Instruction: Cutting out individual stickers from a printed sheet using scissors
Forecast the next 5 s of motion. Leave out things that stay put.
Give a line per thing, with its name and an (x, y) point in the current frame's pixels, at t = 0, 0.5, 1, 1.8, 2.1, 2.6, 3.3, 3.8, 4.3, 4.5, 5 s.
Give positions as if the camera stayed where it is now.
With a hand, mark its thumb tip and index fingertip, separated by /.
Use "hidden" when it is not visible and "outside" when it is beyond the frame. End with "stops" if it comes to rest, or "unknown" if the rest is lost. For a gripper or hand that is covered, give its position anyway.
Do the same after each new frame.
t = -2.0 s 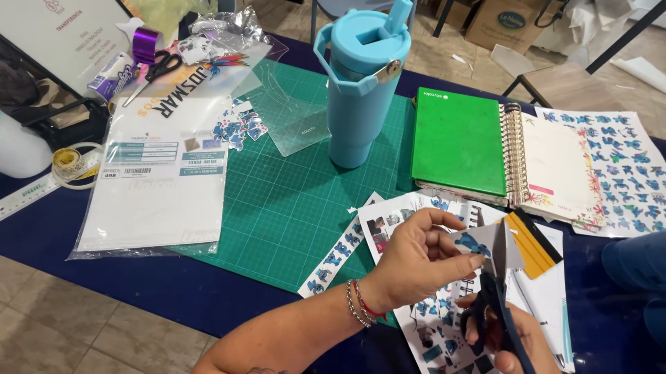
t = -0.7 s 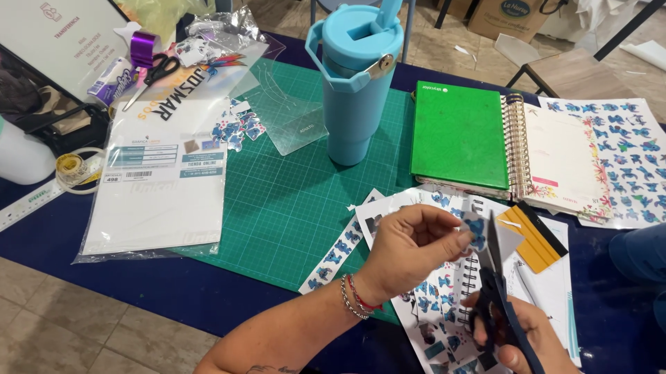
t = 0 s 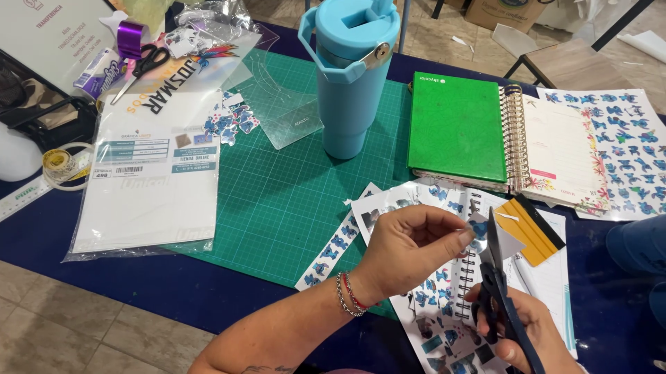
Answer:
small blue character sticker piece: (477, 231) (478, 240) (479, 241) (481, 244) (483, 245) (481, 243) (481, 246) (474, 237) (462, 226) (460, 225) (464, 235)
left hand: (468, 239)/(467, 232) (470, 244)/(466, 237) (471, 243)/(464, 239) (473, 248)/(467, 243) (474, 248)/(465, 244) (473, 247)/(466, 242) (471, 247)/(469, 240) (464, 235)/(466, 230) (465, 241)/(459, 216) (462, 235)/(455, 215) (466, 243)/(463, 225)

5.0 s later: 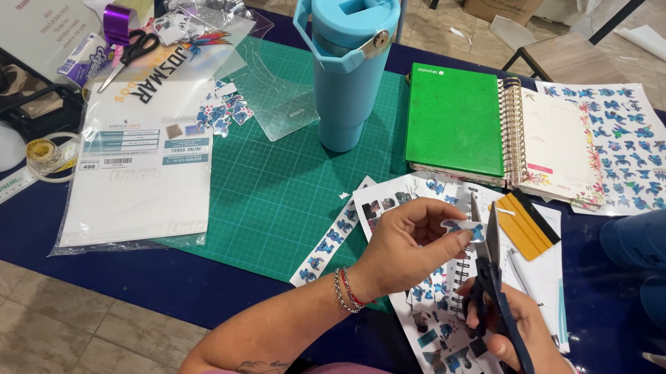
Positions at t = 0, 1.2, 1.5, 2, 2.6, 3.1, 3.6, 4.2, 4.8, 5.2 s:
small blue character sticker piece: (464, 230) (465, 231) (469, 231) (471, 232) (466, 222) (466, 228) (463, 220) (465, 214) (465, 219) (465, 222)
left hand: (466, 238)/(463, 220) (466, 236)/(454, 219) (468, 238)/(454, 223) (470, 242)/(452, 226) (458, 227)/(457, 205) (467, 242)/(466, 209) (459, 230)/(453, 209) (457, 229)/(467, 195) (459, 237)/(470, 207) (459, 235)/(468, 207)
right hand: (490, 329)/(462, 295) (495, 335)/(462, 296) (495, 337)/(464, 297) (492, 335)/(466, 300) (487, 336)/(461, 297) (491, 340)/(461, 292) (487, 339)/(460, 297) stops

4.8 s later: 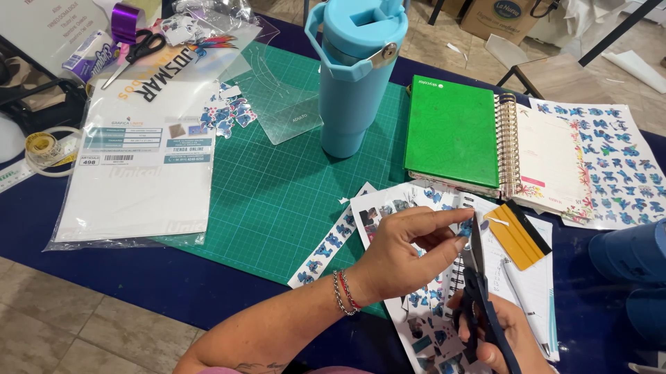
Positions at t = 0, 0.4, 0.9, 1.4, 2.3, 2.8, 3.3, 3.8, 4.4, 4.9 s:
dark-handled scissors: (477, 284) (478, 284) (480, 283) (483, 284) (487, 284) (475, 296) (470, 294) (465, 292) (466, 289) (469, 268)
small blue character sticker piece: (465, 226) (466, 229) (470, 239) (474, 244) (483, 253) (474, 253) (473, 262) (471, 271) (471, 270) (454, 258)
left hand: (459, 243)/(471, 214) (459, 241)/(469, 215) (464, 247)/(469, 226) (462, 238)/(459, 232) (470, 250)/(466, 243) (463, 249)/(458, 240) (422, 243)/(423, 231) (466, 268)/(461, 256) (466, 266)/(461, 257) (444, 249)/(445, 237)
right hand: (483, 348)/(453, 309) (482, 349)/(452, 305) (484, 348)/(451, 299) (483, 347)/(451, 304) (485, 343)/(455, 301) (479, 350)/(453, 304) (442, 318)/(453, 289) (464, 345)/(434, 302) (468, 338)/(437, 308) (434, 288)/(424, 277)

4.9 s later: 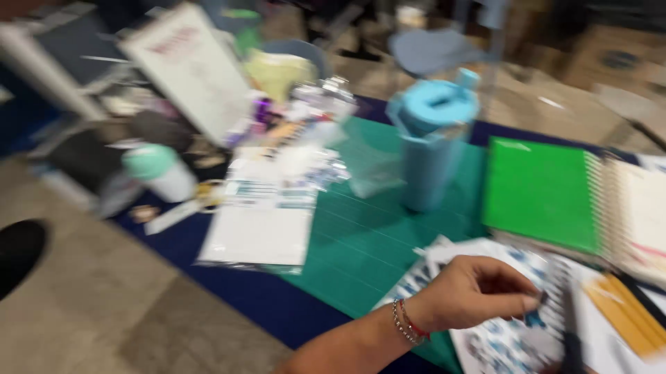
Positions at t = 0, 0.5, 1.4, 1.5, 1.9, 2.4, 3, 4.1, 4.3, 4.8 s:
dark-handled scissors: (570, 343) (592, 339) (657, 329) (653, 329) (617, 325) (584, 331) (647, 351) (616, 346) (603, 340) (600, 340)
small blue character sticker piece: (534, 312) (322, 166) hidden hidden hidden hidden hidden hidden hidden hidden
small blue character sticker piece: hidden hidden hidden hidden (503, 263) (639, 272) (663, 308) (644, 295) (640, 290) (638, 289)
left hand: (522, 301)/(524, 289) (322, 169)/(321, 158) (514, 290)/(498, 276) (506, 288)/(505, 259) (500, 262)/(504, 255) (608, 261)/(609, 251) (644, 303)/(626, 290) (625, 291)/(618, 280) (620, 285)/(619, 275) (619, 284)/(617, 275)

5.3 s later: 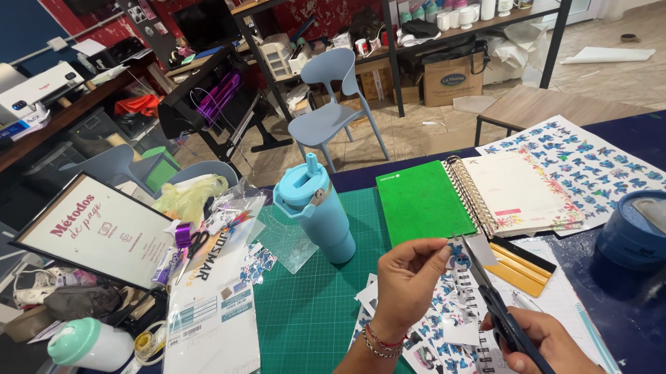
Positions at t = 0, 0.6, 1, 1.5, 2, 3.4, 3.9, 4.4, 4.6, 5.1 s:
dark-handled scissors: (491, 300) (491, 302) (495, 302) (492, 301) (495, 301) (510, 285) (517, 284) stops
small blue character sticker piece: (461, 256) (466, 261) (471, 262) (464, 262) (472, 269) (483, 260) (477, 255) (487, 257) (496, 261) (492, 262)
left hand: (447, 253)/(448, 244) (455, 257)/(455, 249) (458, 259)/(453, 253) (453, 255)/(451, 249) (464, 262)/(459, 255) (473, 259)/(466, 254) (467, 254)/(463, 246) (486, 266)/(475, 252) (498, 271)/(489, 258) (491, 272)/(480, 252)
right hand: (507, 355)/(482, 330) (507, 360)/(477, 329) (509, 359)/(481, 330) (507, 364)/(481, 333) (515, 363)/(481, 328) (522, 347)/(494, 314) (519, 311)/(500, 312) unknown

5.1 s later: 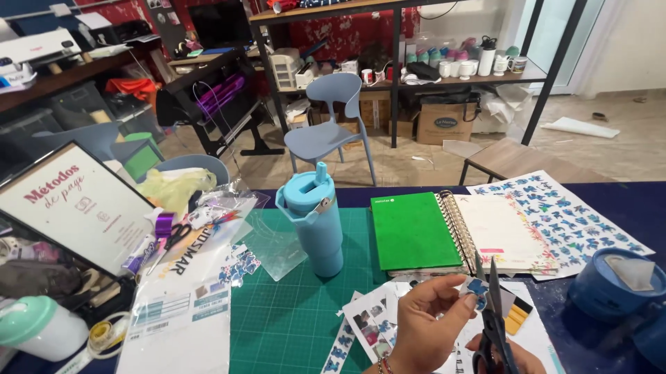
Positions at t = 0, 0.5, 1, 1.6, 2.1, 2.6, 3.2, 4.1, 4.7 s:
dark-handled scissors: (492, 321) (493, 323) (493, 324) (492, 324) (492, 325) (495, 317) (490, 328) outside outside
small blue character sticker piece: (476, 290) (475, 285) (465, 284) (473, 290) (473, 290) (457, 283) (462, 289) outside outside
left hand: (473, 299)/(465, 280) (465, 290)/(467, 272) (453, 282)/(462, 267) (463, 293)/(469, 276) (463, 293)/(467, 275) (446, 280)/(454, 261) (459, 290)/(455, 277) outside/(514, 369) outside/(489, 362)

